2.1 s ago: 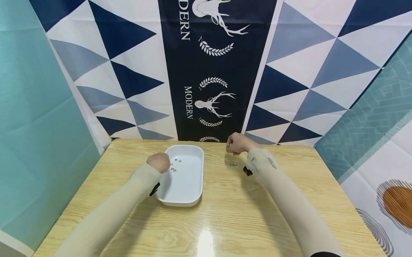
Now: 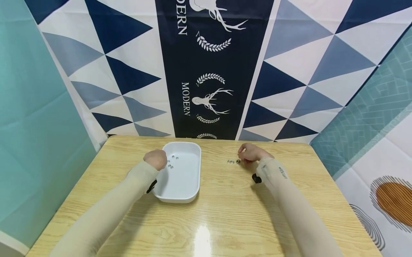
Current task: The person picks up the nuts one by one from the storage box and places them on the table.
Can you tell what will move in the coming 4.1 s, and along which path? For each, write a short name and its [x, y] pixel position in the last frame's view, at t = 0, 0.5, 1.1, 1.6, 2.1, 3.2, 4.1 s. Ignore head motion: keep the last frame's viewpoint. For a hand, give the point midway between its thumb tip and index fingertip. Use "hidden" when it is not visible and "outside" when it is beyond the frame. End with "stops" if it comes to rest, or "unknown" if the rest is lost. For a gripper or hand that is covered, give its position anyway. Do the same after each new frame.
right hand: [245, 156] [237, 147] [217, 141] [198, 140] [188, 150] [180, 168] [183, 169]

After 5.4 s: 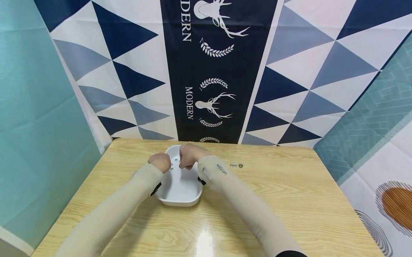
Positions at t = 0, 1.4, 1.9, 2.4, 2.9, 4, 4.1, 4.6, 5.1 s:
right hand: [190, 166] [258, 165] [255, 167] [255, 166] [249, 160] [217, 142] [213, 142] [197, 144] [189, 149]

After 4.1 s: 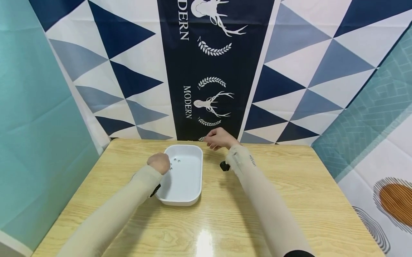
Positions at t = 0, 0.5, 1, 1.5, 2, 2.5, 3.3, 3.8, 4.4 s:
right hand: [211, 141] [196, 143] [188, 148] [180, 156] [180, 167] [181, 168] [184, 167] [187, 158] [202, 149]

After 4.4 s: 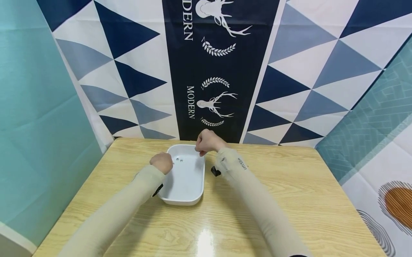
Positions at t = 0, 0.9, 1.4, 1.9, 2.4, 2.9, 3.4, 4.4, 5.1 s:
right hand: [204, 149] [244, 154] [256, 162] [259, 167] [258, 168] [252, 157] [239, 150] [211, 148] [201, 149]

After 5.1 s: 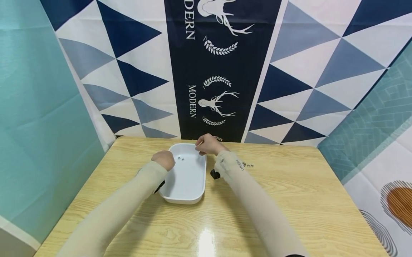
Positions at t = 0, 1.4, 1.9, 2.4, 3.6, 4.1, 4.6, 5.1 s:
right hand: [202, 148] [190, 156] [192, 159] [192, 161] [188, 163] [187, 163] [192, 152] [202, 142]

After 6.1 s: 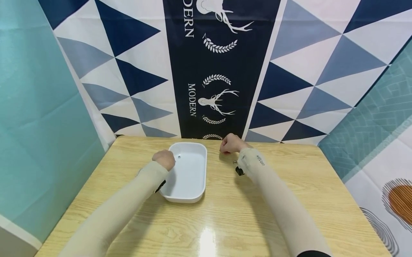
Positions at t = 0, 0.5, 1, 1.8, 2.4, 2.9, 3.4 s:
right hand: [230, 151] [234, 160] [239, 162] [236, 156] [230, 139] [217, 133] [203, 136]

